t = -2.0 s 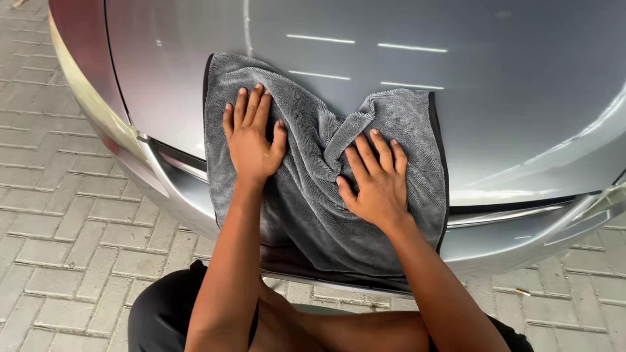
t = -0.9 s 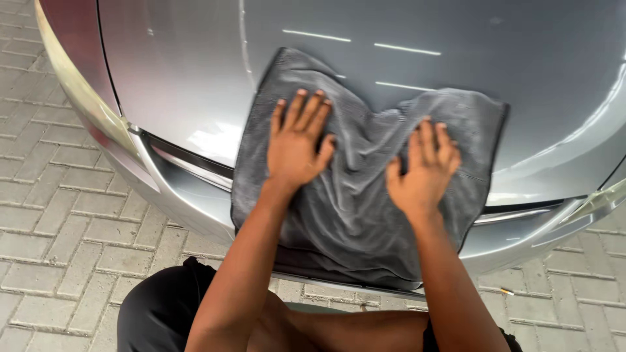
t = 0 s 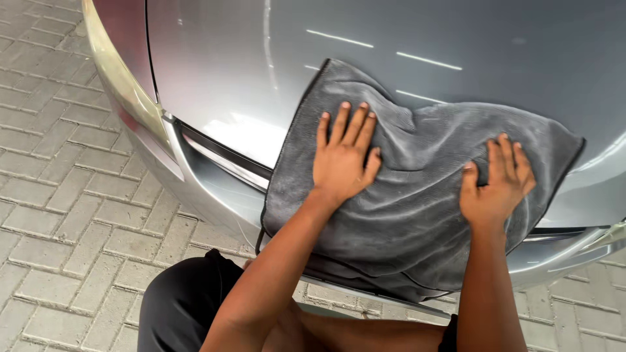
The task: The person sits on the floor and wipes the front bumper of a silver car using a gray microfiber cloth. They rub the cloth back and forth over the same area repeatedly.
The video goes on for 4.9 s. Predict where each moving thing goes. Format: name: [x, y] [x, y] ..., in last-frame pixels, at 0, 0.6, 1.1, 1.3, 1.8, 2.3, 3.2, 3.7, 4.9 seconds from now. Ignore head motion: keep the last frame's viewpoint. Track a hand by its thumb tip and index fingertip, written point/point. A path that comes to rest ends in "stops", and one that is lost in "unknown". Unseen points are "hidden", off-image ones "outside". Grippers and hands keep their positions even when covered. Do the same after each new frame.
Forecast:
gray microfiber cloth: [411, 188] [390, 187] [363, 179] [390, 178] [433, 198] [354, 178] [435, 201] [369, 179] [415, 192]
left hand: [378, 150]/[373, 114] [373, 154]/[380, 118] [323, 126]/[313, 90] [342, 130]/[331, 94] [407, 176]/[415, 143] [312, 119]/[302, 88] [414, 184]/[420, 150] [340, 131]/[338, 95] [392, 161]/[400, 128]
right hand: [470, 162]/[489, 141] [420, 175]/[439, 146] [388, 171]/[395, 145] [440, 160]/[455, 134] [500, 170]/[519, 148] [378, 174]/[388, 152] [499, 170]/[519, 149] [392, 174]/[407, 151] [482, 162]/[500, 145]

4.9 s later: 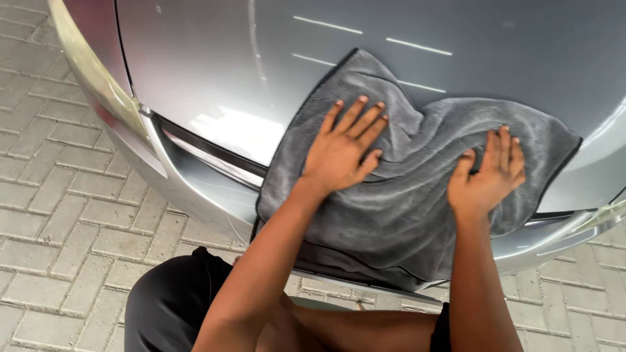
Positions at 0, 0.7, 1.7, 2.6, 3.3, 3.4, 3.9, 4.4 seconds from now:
gray microfiber cloth: [404, 182] [358, 172] [387, 177] [434, 195] [340, 174] [338, 172] [429, 193] [387, 180]
left hand: [379, 151]/[386, 117] [315, 116]/[300, 81] [358, 142]/[359, 106] [409, 181]/[415, 145] [292, 112]/[284, 83] [292, 110]/[282, 82] [405, 183]/[414, 144] [361, 141]/[365, 107]
right hand: [472, 150]/[490, 131] [384, 160]/[393, 134] [416, 157]/[436, 130] [491, 159]/[509, 135] [358, 170]/[364, 141] [357, 168]/[363, 140] [480, 157]/[498, 131] [427, 159]/[449, 134]

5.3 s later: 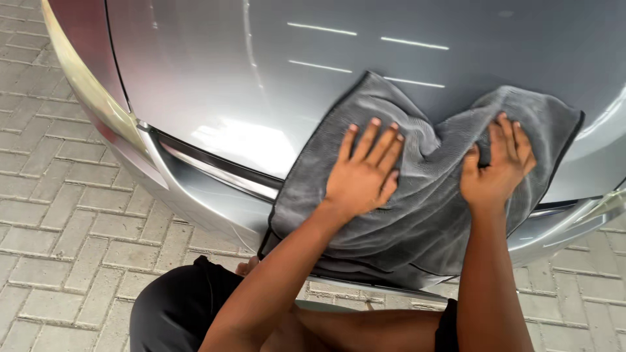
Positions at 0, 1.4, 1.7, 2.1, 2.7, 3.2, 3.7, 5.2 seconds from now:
gray microfiber cloth: [421, 188] [431, 189] [443, 198] [360, 169] [388, 170] [418, 182] [330, 173] [322, 175]
left hand: [398, 174]/[401, 136] [407, 189]/[412, 151] [410, 197]/[425, 163] [308, 115]/[295, 83] [337, 132]/[321, 93] [387, 165]/[394, 128] [285, 115]/[271, 83] [282, 115]/[267, 82]
right hand: [473, 147]/[487, 125] [485, 146]/[504, 124] [513, 149]/[534, 133] [399, 152]/[419, 131] [445, 145]/[461, 117] [483, 146]/[503, 125] [341, 173]/[348, 143] [342, 179]/[348, 160]

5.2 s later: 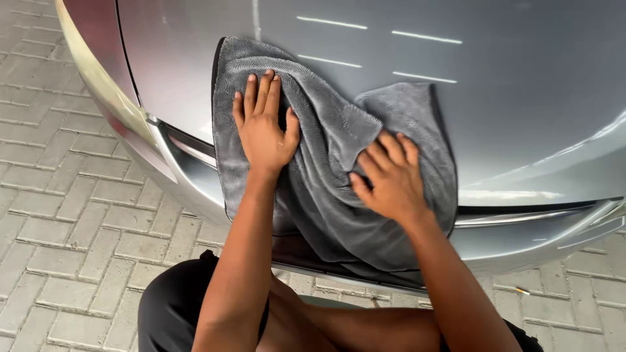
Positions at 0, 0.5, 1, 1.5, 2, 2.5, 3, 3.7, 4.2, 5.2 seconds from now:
gray microfiber cloth: [333, 171] [430, 175] [349, 169] [364, 168] [446, 191] [342, 165] [384, 164] [399, 167] [353, 165] [333, 167]
left hand: [292, 111]/[278, 77] [402, 160]/[400, 119] [314, 118]/[306, 82] [321, 119]/[308, 84] [415, 183]/[425, 148] [282, 108]/[266, 77] [328, 121]/[312, 84] [360, 131]/[357, 91] [312, 118]/[293, 76] [286, 105]/[271, 74]
right hand: [352, 176]/[359, 156] [495, 142]/[514, 119] [369, 171]/[378, 142] [395, 157]/[398, 126] [515, 154]/[534, 128] [370, 165]/[383, 133] [438, 145]/[452, 116] [425, 149]/[467, 109] [367, 169]/[375, 129] [337, 185]/[344, 149]

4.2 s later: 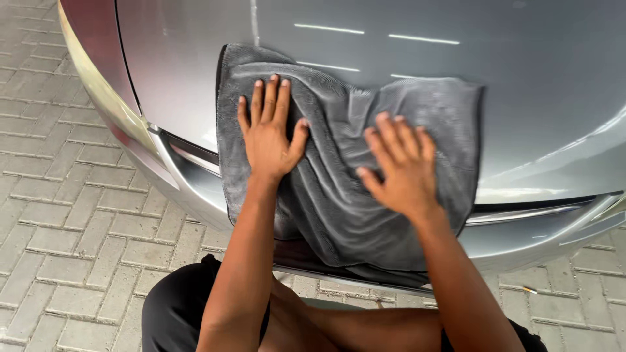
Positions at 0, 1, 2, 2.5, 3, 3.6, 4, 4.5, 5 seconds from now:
gray microfiber cloth: [347, 166] [327, 169] [424, 176] [333, 169] [435, 175] [346, 165] [356, 164] [429, 178] [346, 166]
left hand: [305, 121]/[286, 80] [280, 110]/[265, 79] [388, 156]/[400, 121] [276, 112]/[267, 82] [409, 182]/[422, 150] [288, 113]/[273, 82] [290, 115]/[274, 84] [400, 172]/[411, 140] [288, 112]/[276, 82]
right hand: [361, 170]/[367, 130] [332, 187]/[338, 151] [479, 140]/[514, 117] [343, 183]/[345, 148] [501, 139]/[526, 121] [352, 175]/[360, 141] [391, 154]/[405, 122] [516, 148]/[546, 134] [352, 169]/[365, 140]

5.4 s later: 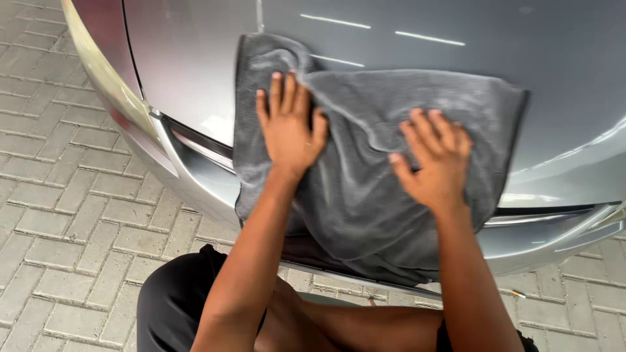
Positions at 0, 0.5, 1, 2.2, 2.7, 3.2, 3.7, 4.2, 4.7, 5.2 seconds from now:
gray microfiber cloth: [372, 166] [433, 179] [332, 157] [392, 159] [347, 160] [454, 188] [390, 157] [355, 162] [452, 184] [373, 159]
left hand: [321, 113]/[307, 80] [405, 165]/[415, 127] [260, 91]/[233, 65] [331, 108]/[323, 74] [270, 98]/[247, 72] [427, 206]/[446, 170] [332, 107]/[323, 72] [291, 101]/[272, 71] [428, 201]/[437, 170] [311, 103]/[300, 70]
right hand: [394, 156]/[403, 123] [507, 145]/[530, 126] [326, 191]/[331, 156] [430, 143]/[458, 114] [365, 164]/[368, 135] [533, 148]/[558, 133] [422, 148]/[450, 116] [376, 157]/[382, 131] [533, 151]/[554, 135] [399, 148]/[410, 122]

